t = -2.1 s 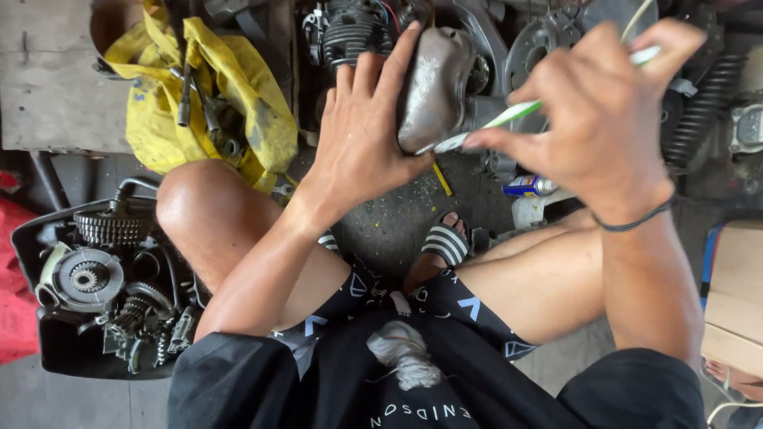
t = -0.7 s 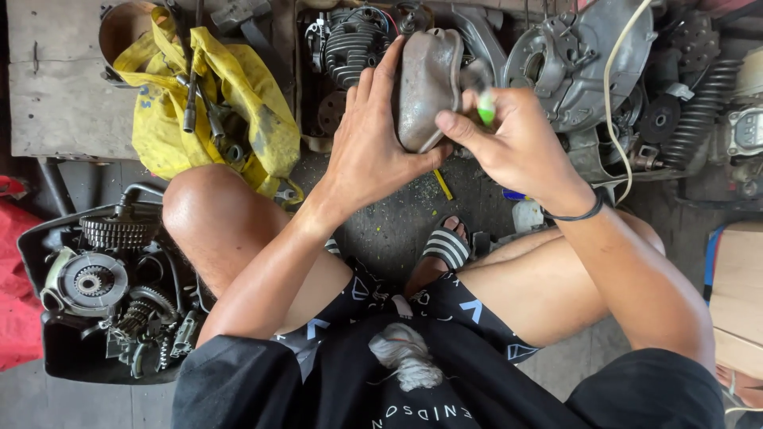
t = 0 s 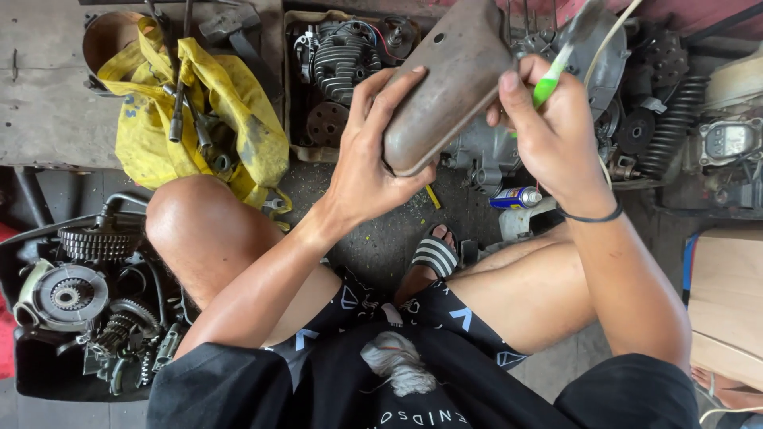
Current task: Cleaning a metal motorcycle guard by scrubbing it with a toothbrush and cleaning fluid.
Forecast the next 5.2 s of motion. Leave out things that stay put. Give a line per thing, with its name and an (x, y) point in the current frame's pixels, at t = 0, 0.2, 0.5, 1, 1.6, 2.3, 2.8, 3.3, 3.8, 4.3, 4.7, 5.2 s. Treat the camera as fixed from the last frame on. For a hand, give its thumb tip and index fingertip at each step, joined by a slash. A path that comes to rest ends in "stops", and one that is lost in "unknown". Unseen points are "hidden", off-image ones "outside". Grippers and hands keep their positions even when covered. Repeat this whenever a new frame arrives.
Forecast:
metal motorcycle guard: (451, 81) (443, 86) (449, 82) (408, 91) (399, 86) (399, 88) (411, 95) (416, 102) (430, 107) (426, 105) (429, 112) (433, 119)
green and white toothbrush: (547, 83) (543, 86) (561, 74) (506, 86) (458, 153) (449, 161) (521, 109) (551, 81) (498, 132) (539, 105) (503, 131) (500, 138)
left hand: (438, 169)/(416, 74) (429, 150)/(420, 82) (426, 197)/(391, 54) (363, 90)/(381, 66) (345, 84)/(373, 59) (346, 85)/(374, 54) (360, 89)/(386, 70) (369, 96)/(387, 66) (386, 107)/(404, 75) (381, 106)/(396, 76) (392, 117)/(405, 79) (400, 122)/(413, 86)
right hand: (502, 83)/(503, 100) (501, 93)/(509, 115) (519, 83)/(515, 89) (504, 98)/(488, 92) (450, 156)/(452, 150) (445, 157)/(437, 154) (495, 111)/(501, 101) (489, 103)/(561, 73) (447, 172)/(505, 124) (481, 137)/(561, 91) (440, 176)/(517, 116) (434, 186)/(507, 123)

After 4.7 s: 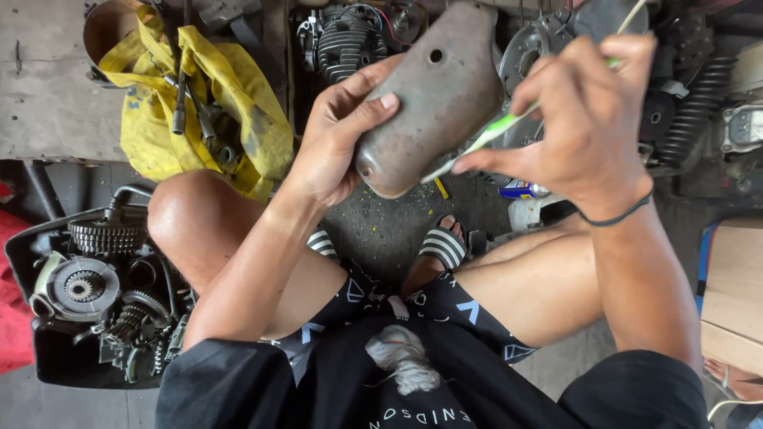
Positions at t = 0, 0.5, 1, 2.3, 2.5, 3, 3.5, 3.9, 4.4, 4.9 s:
metal motorcycle guard: (432, 100) (436, 107) (430, 96) (428, 80) (422, 81) (427, 82) (439, 81) (436, 86) (449, 88) (448, 91)
green and white toothbrush: (510, 119) (506, 127) (531, 110) (491, 126) (549, 81) (519, 98) (477, 128) (513, 92) (486, 115) (544, 88)
left hand: (392, 106)/(407, 64) (400, 111)/(416, 72) (391, 101)/(406, 60) (393, 104)/(389, 40) (394, 103)/(383, 36) (386, 94)/(381, 33) (376, 93)/(401, 47) (380, 95)/(402, 47) (389, 104)/(413, 56) (427, 157)/(420, 54)
right hand: (443, 167)/(525, 103) (436, 177)/(514, 111) (465, 166)/(546, 97) (428, 155)/(503, 114) (472, 97)/(567, 61) (445, 126)/(532, 91) (409, 154)/(484, 118) (435, 119)/(526, 82) (420, 139)/(499, 102) (461, 105)/(559, 71)

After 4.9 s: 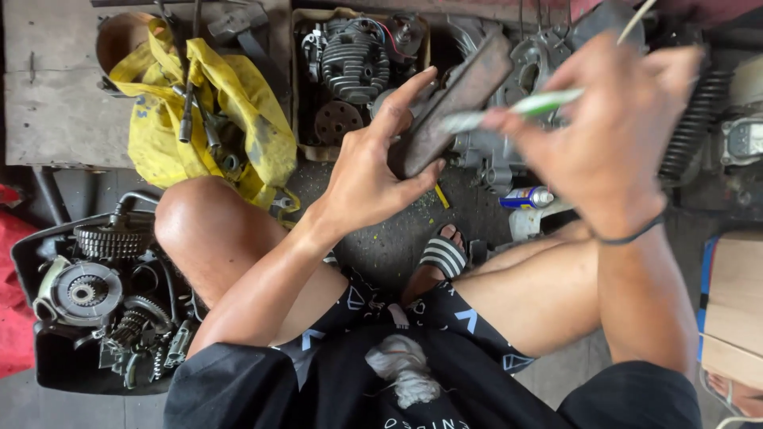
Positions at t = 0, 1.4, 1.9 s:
left hand: (432, 168)/(426, 71) (419, 165)/(432, 91) (418, 173)/(441, 101)

